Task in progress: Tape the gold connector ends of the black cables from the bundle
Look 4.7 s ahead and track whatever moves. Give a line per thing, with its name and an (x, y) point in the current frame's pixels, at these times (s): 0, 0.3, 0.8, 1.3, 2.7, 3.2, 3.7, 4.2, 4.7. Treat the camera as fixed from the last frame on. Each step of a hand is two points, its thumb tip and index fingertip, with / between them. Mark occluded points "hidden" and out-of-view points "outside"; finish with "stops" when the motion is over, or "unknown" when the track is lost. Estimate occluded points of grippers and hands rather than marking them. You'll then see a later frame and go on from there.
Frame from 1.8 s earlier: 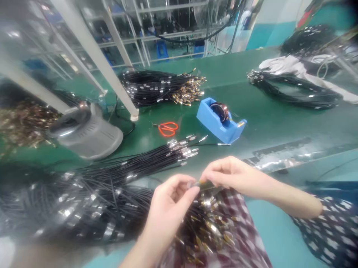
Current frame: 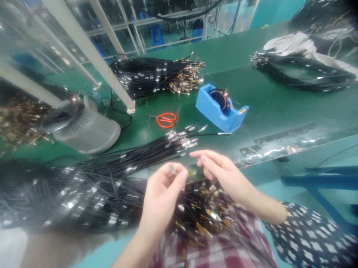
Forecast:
black cable with metal connector: (173, 171) (173, 171) (186, 171) (187, 172) (182, 171) (184, 175) (181, 179) (180, 184) hidden
piece of amber tape: (193, 172) (190, 174) (192, 172) (188, 173) (188, 176) (185, 178) (181, 180) (180, 186) hidden
left hand: (187, 170)/(185, 176) (187, 169)/(185, 175) (190, 177)/(186, 167) (192, 179)/(190, 168) (188, 178)/(182, 183) (186, 178)/(185, 185) (189, 187)/(180, 188) (184, 189)/(182, 196) (181, 183)/(190, 179)
right hand: (200, 157)/(190, 158) (189, 174)/(190, 176) (192, 174)/(196, 178) (189, 174)/(192, 178) (190, 169)/(186, 172) (183, 173)/(186, 177) (183, 180)/(186, 185) (178, 179)/(181, 181) (186, 157)/(186, 160)

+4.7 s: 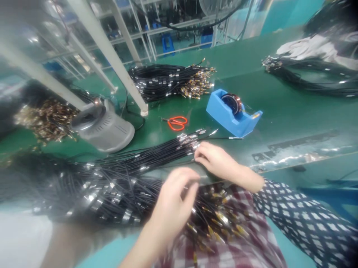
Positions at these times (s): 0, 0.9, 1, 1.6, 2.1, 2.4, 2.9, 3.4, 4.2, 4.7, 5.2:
black cable with metal connector: hidden hidden hidden (200, 163) (191, 161) (190, 161) (192, 163) (191, 162) (194, 161) (195, 164) (190, 165)
black cable with metal connector: hidden (209, 172) (203, 174) (196, 170) (182, 161) (182, 160) (184, 161) (183, 161) (185, 160) (186, 163) (181, 165)
piece of amber tape: hidden hidden hidden hidden hidden hidden hidden (257, 113) (227, 149) (202, 171) (196, 174)
left hand: (194, 184)/(202, 181) (212, 173)/(217, 184) (207, 175)/(212, 180) (200, 175)/(203, 189) (189, 167)/(194, 176) (190, 168)/(195, 174) (191, 169)/(195, 173) (192, 169)/(194, 173) (194, 169)/(195, 173) (203, 175)/(203, 171) (199, 173)/(195, 178)
right hand: (198, 158)/(197, 162) (221, 169)/(218, 170) (212, 176)/(210, 172) (209, 169)/(208, 172) (197, 154)/(196, 152) (256, 106)/(254, 112) (251, 110)/(249, 114) (256, 116)/(259, 121) (226, 148)/(227, 154) (205, 168)/(199, 176) (206, 163)/(195, 160)

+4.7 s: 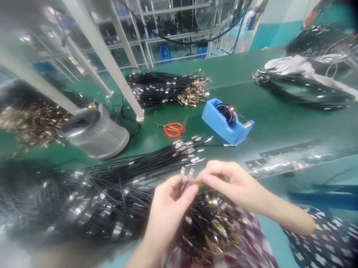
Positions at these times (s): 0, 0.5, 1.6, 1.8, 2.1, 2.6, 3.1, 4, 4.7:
black cable with metal connector: (191, 173) (187, 174) (192, 185) (187, 177) (188, 178) (189, 178) (188, 178) (183, 175) (182, 177)
black cable with metal connector: (182, 172) (177, 174) (168, 187) (167, 182) (172, 184) (173, 185) (172, 186) (170, 177) (164, 176)
piece of amber tape: (198, 181) (192, 183) (192, 163) (193, 163) (193, 177) (189, 181) (189, 181) (187, 180) (182, 179)
left hand: (199, 185)/(199, 181) (195, 182)/(191, 188) (194, 193)/(191, 188) (191, 185)/(189, 186) (191, 185)/(189, 175) (192, 186)/(188, 176) (192, 187)/(188, 176) (190, 185)/(182, 189) (187, 181)/(182, 187)
right hand: (201, 177)/(195, 186) (202, 172)/(191, 169) (190, 178)/(192, 166) (194, 169)/(195, 165) (191, 180)/(198, 182) (188, 181)/(195, 185) (187, 182)/(195, 183) (196, 167)/(187, 173) (183, 176)/(187, 181)

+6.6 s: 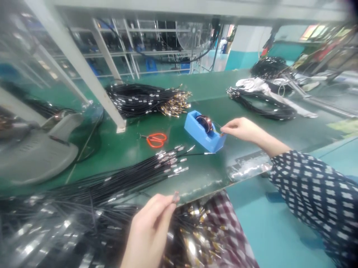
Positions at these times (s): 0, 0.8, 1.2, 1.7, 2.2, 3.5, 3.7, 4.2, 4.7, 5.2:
black cable with metal connector: (176, 197) (176, 196) (175, 195) (176, 193) (175, 192) (163, 189) (165, 191) stops
piece of amber tape: hidden (223, 135) (224, 135) (224, 135) (223, 135) (172, 193) (175, 191) (169, 196) stops
left hand: (174, 208)/(181, 206) (175, 206)/(183, 201) (174, 205)/(182, 199) (173, 203)/(181, 196) (174, 201)/(181, 198) (171, 196)/(169, 195) (169, 198)/(167, 190) (172, 203)/(169, 193) stops
right hand: (222, 131)/(223, 134) (221, 137)/(227, 140) (221, 138)/(231, 139) (223, 139)/(231, 139) (224, 139)/(227, 140) (175, 194)/(178, 201) (177, 190)/(180, 198) (170, 196)/(175, 202) stops

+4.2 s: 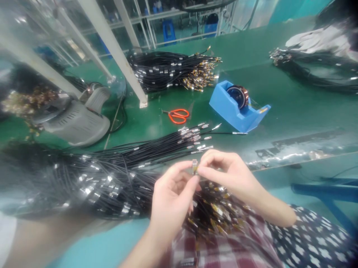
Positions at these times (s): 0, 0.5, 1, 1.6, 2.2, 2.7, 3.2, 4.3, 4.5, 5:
red-handled scissors: (177, 115) (177, 115) (177, 115) (177, 115) (177, 115) (177, 115) (177, 115) (174, 113) (188, 135) (193, 188)
black cable with metal connector: (195, 166) (194, 165) (193, 166) (194, 166) (191, 164) (193, 165) (190, 163) (152, 169) (148, 165) (157, 161)
piece of amber tape: (196, 169) (195, 170) (195, 169) (195, 169) (195, 168) (193, 167) (189, 164) (155, 173) (151, 167) (161, 164)
left hand: (199, 176)/(195, 166) (199, 174)/(194, 166) (199, 175)/(193, 165) (199, 175)/(194, 166) (192, 166)/(192, 171) (197, 169)/(192, 176) (194, 167)/(187, 166) (154, 170)/(150, 171) (152, 166)/(148, 167) (163, 164)/(157, 164)
right hand: (198, 169)/(203, 175) (197, 167)/(202, 174) (198, 169)/(203, 175) (197, 167)/(202, 174) (200, 166)/(200, 174) (194, 166)/(195, 172) (193, 165)/(193, 173) (178, 117)/(179, 115) (175, 142)/(179, 148) (183, 202)/(193, 190)

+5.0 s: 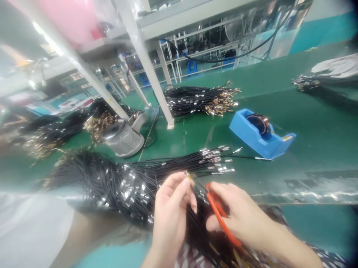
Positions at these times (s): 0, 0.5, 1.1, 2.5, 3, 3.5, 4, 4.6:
red-handled scissors: (215, 206) (210, 204) (211, 205) (204, 133) stops
black cable with metal connector: (187, 175) (189, 177) (191, 177) (230, 190) stops
piece of amber tape: (190, 178) (192, 180) (193, 180) (232, 189) stops
left hand: (192, 178)/(186, 178) (194, 180)/(188, 179) (194, 181)/(189, 179) (228, 194)/(219, 182) (244, 205)/(241, 202) (236, 195)/(242, 196) (229, 200)/(242, 189) (221, 201)/(237, 190)
right hand: (206, 219)/(216, 208) (204, 210)/(210, 209) (199, 205)/(205, 209) (229, 181)/(234, 188) (233, 184)/(240, 197) (232, 182)/(248, 197) (231, 181)/(245, 196) (230, 181)/(245, 198)

